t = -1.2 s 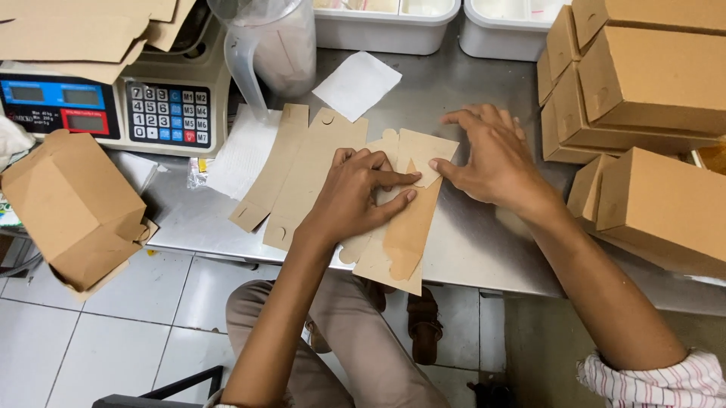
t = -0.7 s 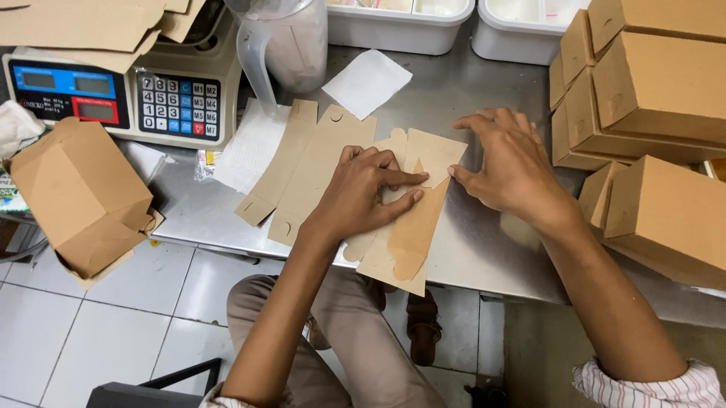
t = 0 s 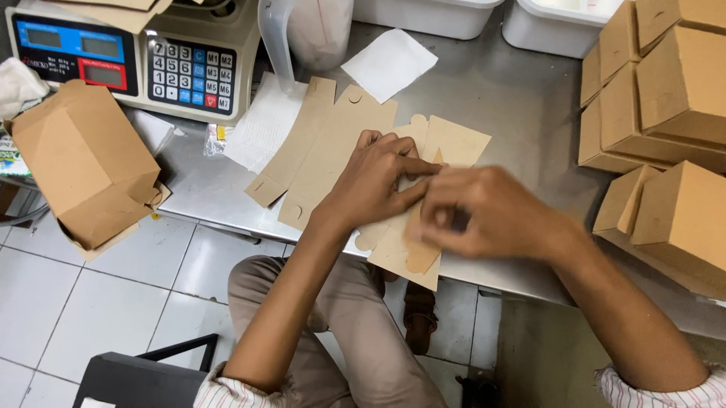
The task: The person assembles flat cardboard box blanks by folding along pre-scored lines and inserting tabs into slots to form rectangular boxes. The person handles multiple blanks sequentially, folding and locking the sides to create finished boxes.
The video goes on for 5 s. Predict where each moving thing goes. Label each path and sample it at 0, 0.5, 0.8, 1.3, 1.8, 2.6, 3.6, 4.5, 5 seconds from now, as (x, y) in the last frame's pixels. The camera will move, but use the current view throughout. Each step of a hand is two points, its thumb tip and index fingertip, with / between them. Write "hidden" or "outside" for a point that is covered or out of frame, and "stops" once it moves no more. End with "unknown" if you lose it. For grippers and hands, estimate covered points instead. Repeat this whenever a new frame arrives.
left hand: (432, 186)/(438, 173) (434, 179)/(446, 168) (436, 179)/(446, 169) (436, 194)/(446, 168) (415, 234)/(441, 171) (411, 232)/(486, 126) stops
right hand: (423, 232)/(433, 230) (422, 283)/(406, 243) (426, 286)/(413, 255) (438, 242)/(422, 220) (427, 240)/(437, 220) (400, 238)/(444, 217) (435, 243)/(435, 227) (403, 233)/(437, 212) (427, 241)/(429, 219)

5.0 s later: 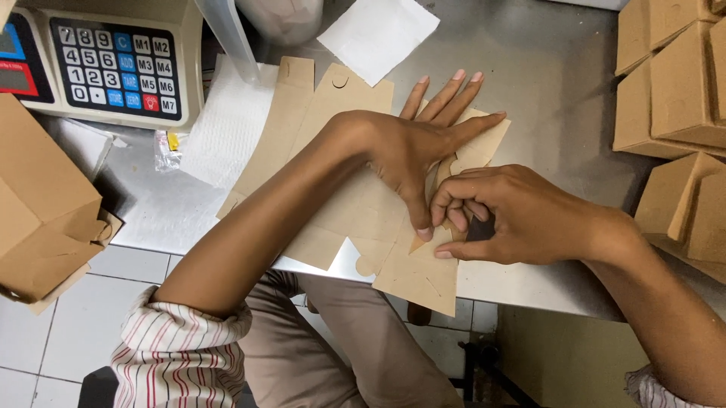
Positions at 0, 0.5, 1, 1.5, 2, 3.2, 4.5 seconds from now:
left hand: (418, 246)/(500, 112) (418, 245)/(500, 111) (418, 244)/(500, 111) (434, 214)/(499, 96) (493, 132)/(491, 130) (510, 140)/(514, 132) (486, 138)/(484, 138)
right hand: (440, 259)/(441, 231) (458, 261)/(436, 235) (438, 259)/(441, 230) (456, 265)/(455, 236) (466, 269)/(419, 243) (491, 253)/(526, 255) (497, 277)/(499, 275)

